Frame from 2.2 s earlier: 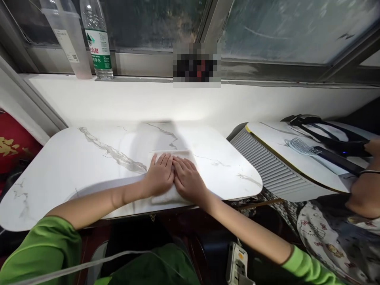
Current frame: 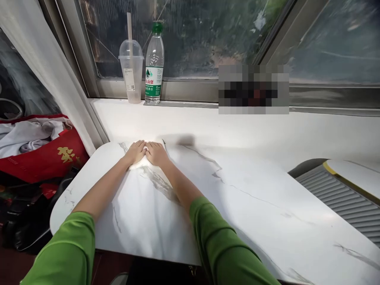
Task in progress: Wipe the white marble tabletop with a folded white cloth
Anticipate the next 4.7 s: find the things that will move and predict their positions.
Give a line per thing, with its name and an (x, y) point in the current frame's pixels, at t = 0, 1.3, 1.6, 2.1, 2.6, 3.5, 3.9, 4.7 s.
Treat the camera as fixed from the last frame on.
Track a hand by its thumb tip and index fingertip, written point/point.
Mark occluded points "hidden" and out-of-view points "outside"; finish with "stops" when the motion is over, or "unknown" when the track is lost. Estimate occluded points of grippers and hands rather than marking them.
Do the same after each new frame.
folded white cloth: (145, 154) (119, 155) (117, 158) (113, 210) (148, 156) (181, 184) (184, 165) (209, 185)
left hand: (145, 149)/(147, 144) (117, 147)/(121, 143) (115, 154)/(121, 149) (110, 202)/(116, 185) (146, 151)/(149, 145) (178, 173)/(181, 164) (182, 158)/(184, 153) (209, 176)/(209, 166)
right hand: (148, 151)/(145, 146) (116, 152)/(119, 146) (115, 156)/(118, 150) (112, 210)/(115, 189) (150, 154)/(148, 149) (182, 178)/(177, 168) (187, 163)/(183, 155) (214, 182)/(206, 170)

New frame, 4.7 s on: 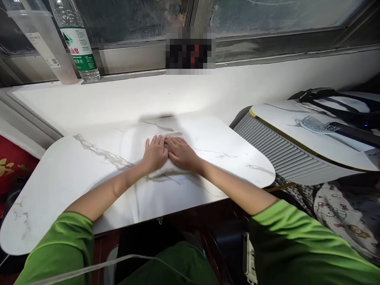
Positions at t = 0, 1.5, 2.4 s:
folded white cloth: (166, 154) (178, 135) (235, 170)
left hand: (164, 146)/(164, 137) (176, 128)/(174, 122) (236, 163)/(227, 148)
right hand: (167, 150)/(161, 142) (178, 131)/(171, 126) (236, 166)/(224, 153)

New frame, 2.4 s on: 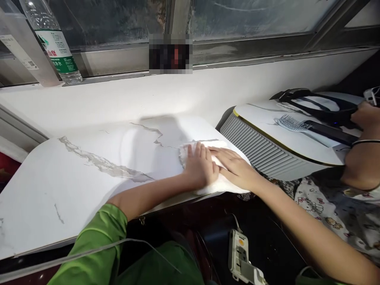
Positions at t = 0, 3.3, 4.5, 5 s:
folded white cloth: (213, 169) (152, 174) (146, 166) (145, 166)
right hand: (213, 164)/(203, 152) (153, 173)/(148, 163) (147, 162)/(142, 154) (147, 162)/(142, 154)

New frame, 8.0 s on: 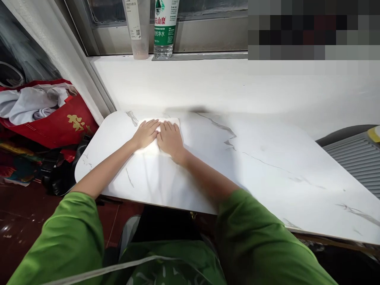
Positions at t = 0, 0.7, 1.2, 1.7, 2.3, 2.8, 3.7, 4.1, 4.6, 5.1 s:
folded white cloth: (157, 137) (108, 156) (127, 123) (133, 154) (158, 136) (168, 130) (199, 135) (198, 128) (225, 181) (221, 126)
left hand: (156, 132)/(160, 124) (107, 149)/(112, 138) (125, 119)/(131, 113) (131, 151)/(134, 140) (156, 132)/(159, 123) (166, 126)/(169, 119) (199, 129)/(202, 123) (201, 123)/(202, 116) (231, 177)/(227, 158) (223, 121)/(223, 113)
right hand: (159, 133)/(160, 124) (108, 151)/(112, 138) (127, 119)/(129, 114) (134, 152)/(135, 140) (160, 132)/(158, 124) (170, 126)/(168, 120) (203, 131)/(199, 123) (204, 124)/(199, 116) (236, 181)/(224, 160) (227, 123)/(220, 115)

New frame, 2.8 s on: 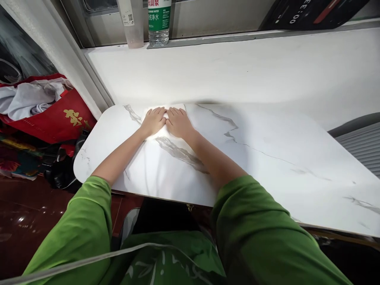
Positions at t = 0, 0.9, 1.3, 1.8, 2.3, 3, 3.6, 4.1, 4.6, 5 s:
folded white cloth: (165, 123) (197, 127) (196, 120) (221, 173) (221, 117) (245, 175) (241, 124) (245, 128) (347, 199) (326, 169)
left hand: (163, 118)/(167, 112) (196, 121)/(200, 115) (199, 114)/(201, 107) (227, 169)/(225, 150) (223, 112)/(224, 103) (257, 171)/(253, 151) (245, 116)/(244, 108) (250, 120)/(249, 110) (364, 196)/(348, 169) (335, 164)/(327, 143)
right hand: (167, 119)/(166, 112) (201, 123)/(197, 114) (203, 116)/(198, 108) (232, 172)/(221, 152) (227, 113)/(220, 105) (260, 173)/(248, 152) (247, 119)/(240, 109) (252, 122)/(245, 112) (369, 198)/(339, 169) (341, 164)/(318, 142)

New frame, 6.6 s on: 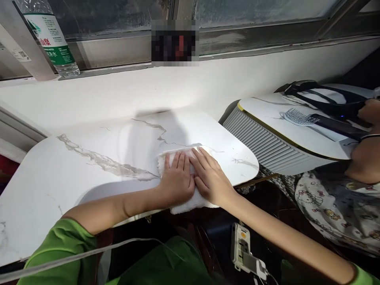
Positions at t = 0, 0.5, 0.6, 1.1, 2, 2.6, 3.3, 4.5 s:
folded white cloth: (188, 179) (170, 136) (168, 131) (164, 125) (157, 175) (146, 130) (144, 180) (124, 142)
left hand: (191, 174)/(187, 157) (170, 130)/(168, 121) (167, 125)/(165, 118) (164, 120)/(163, 113) (158, 169)/(156, 154) (144, 125)/(145, 118) (144, 174)/(143, 158) (120, 140)/(122, 131)
right hand: (194, 174)/(186, 156) (173, 130)/(167, 123) (170, 125)/(164, 119) (167, 120)/(161, 115) (161, 168)/(155, 154) (148, 125)/(144, 120) (147, 173)/(142, 159) (125, 138)/(122, 133)

